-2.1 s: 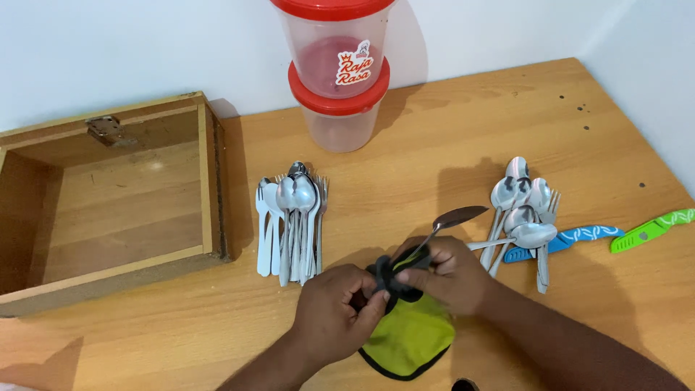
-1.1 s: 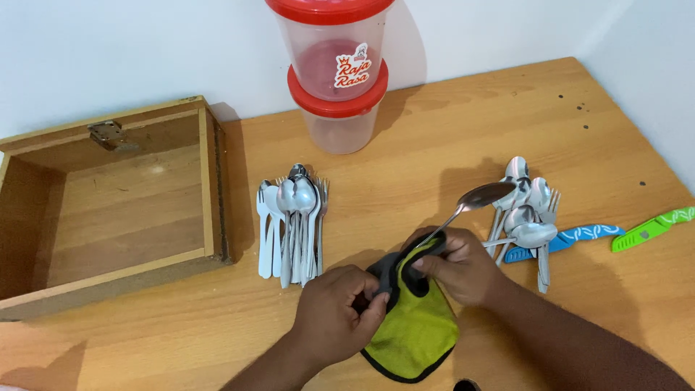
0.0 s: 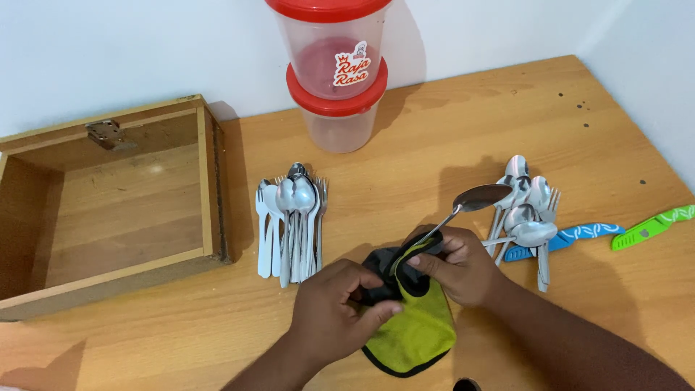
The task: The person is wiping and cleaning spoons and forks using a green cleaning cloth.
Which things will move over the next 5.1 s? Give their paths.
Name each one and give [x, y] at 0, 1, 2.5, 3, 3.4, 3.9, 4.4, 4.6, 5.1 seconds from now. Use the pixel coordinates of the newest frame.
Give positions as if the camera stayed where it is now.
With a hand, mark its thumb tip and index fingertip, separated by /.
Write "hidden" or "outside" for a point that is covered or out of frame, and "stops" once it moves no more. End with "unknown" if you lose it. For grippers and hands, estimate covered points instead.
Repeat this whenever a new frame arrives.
metal spoon: [443, 223] [434, 232] [434, 243] [417, 234] [414, 234] [414, 244] [419, 235] [419, 235] [415, 243]
green and gray cleaning cloth: [409, 311] [408, 313] [409, 318] [411, 295] [414, 282] [414, 280] [414, 267] stops
left hand: [396, 310]/[376, 291] [386, 294]/[370, 293] [378, 297]/[372, 302] [379, 294]/[371, 301] [378, 294]/[369, 305] stops
right hand: [413, 263]/[407, 259] [407, 276]/[403, 272] [401, 291]/[396, 281] [427, 237]/[425, 232] [437, 220]/[437, 207] [441, 215]/[437, 211] [454, 204]/[456, 203] [457, 203]/[457, 201] [444, 216]/[446, 209]

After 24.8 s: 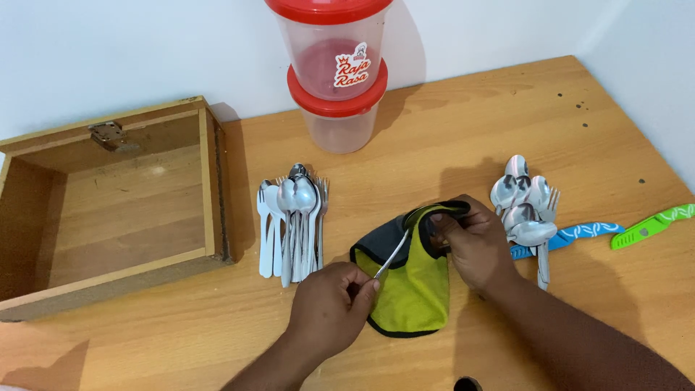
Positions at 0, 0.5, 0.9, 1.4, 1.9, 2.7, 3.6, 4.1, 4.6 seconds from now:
metal spoon: [406, 236] [404, 238] [402, 251] [401, 251] [402, 251] [403, 247] [343, 217] [290, 213] [294, 217]
left hand: [374, 286]/[363, 298] [374, 289]/[363, 303] [373, 291]/[363, 302] [375, 291]/[364, 301] [374, 290]/[364, 299] [374, 289]/[363, 299] [322, 267]/[320, 271] [291, 260]/[283, 260] [293, 264]/[284, 264]
right hand: [436, 220]/[438, 219] [437, 224]/[435, 213] [427, 230]/[421, 218] [425, 229]/[422, 216] [425, 228]/[421, 216] [430, 225]/[427, 212] [449, 214]/[447, 204] [442, 220]/[440, 209] [442, 222]/[438, 209]

